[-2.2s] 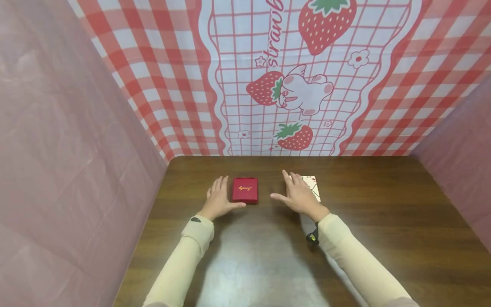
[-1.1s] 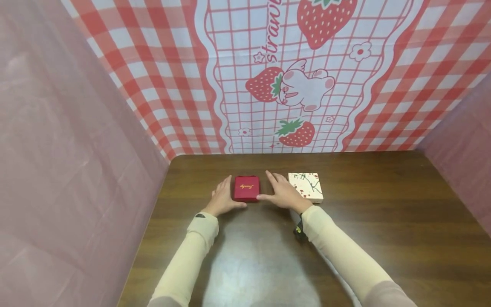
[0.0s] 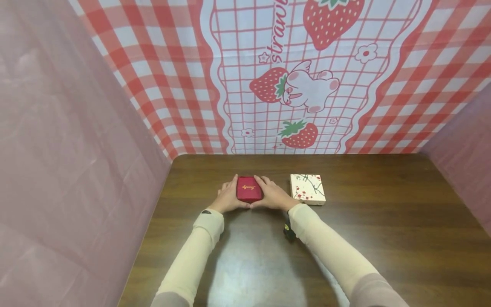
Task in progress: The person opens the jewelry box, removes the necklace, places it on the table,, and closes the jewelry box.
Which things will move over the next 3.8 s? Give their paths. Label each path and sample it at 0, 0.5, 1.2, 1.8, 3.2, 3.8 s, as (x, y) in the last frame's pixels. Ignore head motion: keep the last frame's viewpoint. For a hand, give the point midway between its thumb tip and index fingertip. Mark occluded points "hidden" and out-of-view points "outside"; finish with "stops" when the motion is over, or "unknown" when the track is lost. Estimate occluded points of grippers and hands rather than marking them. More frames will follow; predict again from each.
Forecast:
red jewelry box lid with gold lettering: (249, 188) (248, 188) (249, 191) (250, 193) (262, 194) (269, 198)
red jewelry box base: (249, 195) (248, 196) (249, 198) (250, 201) (262, 204) (268, 208)
left hand: (249, 189) (248, 191) (249, 192) (251, 194) (261, 195) (268, 198)
right hand: (257, 190) (257, 192) (257, 194) (259, 196) (271, 198) (276, 201)

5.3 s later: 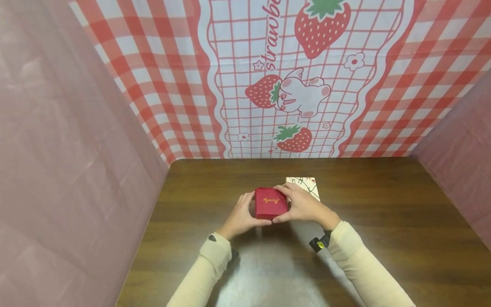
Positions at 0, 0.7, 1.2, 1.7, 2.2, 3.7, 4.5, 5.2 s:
red jewelry box lid with gold lettering: (271, 201) (274, 194) (276, 194) (281, 196) (289, 197) (292, 229) (287, 244) (287, 246)
red jewelry box base: (269, 211) (266, 211) (265, 207) (262, 203) (261, 201) (258, 197) stops
black foam insert: hidden (263, 210) (259, 205) (259, 202) (261, 200) (257, 197) stops
left hand: (270, 204) (267, 204) (266, 203) (264, 202) (260, 201) (255, 198) stops
right hand: (277, 204) (280, 198) (282, 197) (288, 196) (295, 201) (298, 231) (295, 245) (294, 248)

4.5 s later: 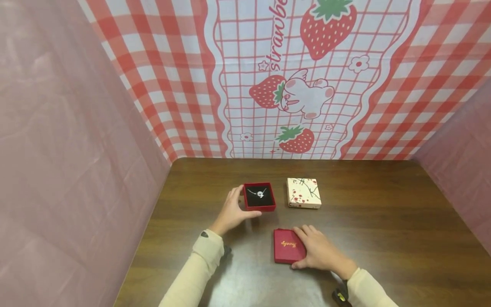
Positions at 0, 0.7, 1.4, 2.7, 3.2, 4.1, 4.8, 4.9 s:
right hand: (295, 245) (295, 248) (295, 240) (298, 201) (285, 196) (277, 198) stops

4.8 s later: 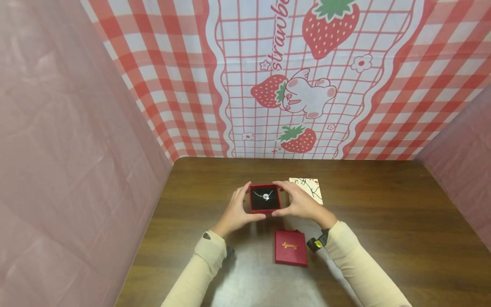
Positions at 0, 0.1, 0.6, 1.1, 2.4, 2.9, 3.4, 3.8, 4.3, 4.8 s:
red jewelry box base: (265, 200) (265, 200) (265, 201) (266, 202) (263, 206) (263, 205) (261, 205) (259, 207) (258, 209) (257, 211)
silver pendant necklace: (265, 196) (266, 197) (266, 197) (266, 199) (262, 202) (261, 202) (261, 204) (263, 207) (262, 209) (260, 212)
black foam insert: (265, 199) (265, 199) (265, 199) (264, 201) (259, 204) (259, 204) (257, 205) (257, 205) (257, 208) (256, 210)
left hand: (262, 198) (263, 197) (263, 200) (264, 201) (266, 204) (265, 203) (264, 204) (259, 205) (257, 207) (257, 210)
right hand: (277, 197) (277, 198) (277, 198) (275, 193) (271, 205) (270, 204) (268, 206) (267, 205) (266, 210) (266, 212)

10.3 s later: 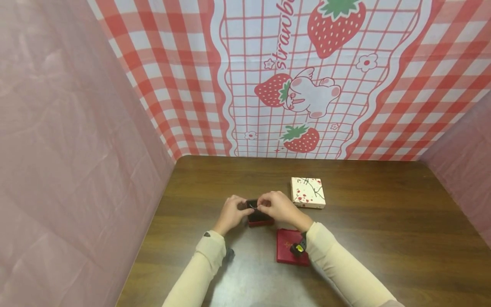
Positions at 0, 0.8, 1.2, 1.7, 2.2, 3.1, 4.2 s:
silver pendant necklace: (255, 207) (256, 208) (256, 206) (257, 202) (257, 199) (259, 196) (259, 190)
black foam insert: (258, 212) (258, 212) (257, 210) (258, 207) (259, 204) (263, 208) (269, 213)
left hand: (256, 207) (256, 206) (256, 204) (256, 200) (256, 198) (260, 202) (265, 204)
right hand: (262, 207) (262, 208) (262, 207) (265, 203) (265, 198) (264, 194) (262, 186)

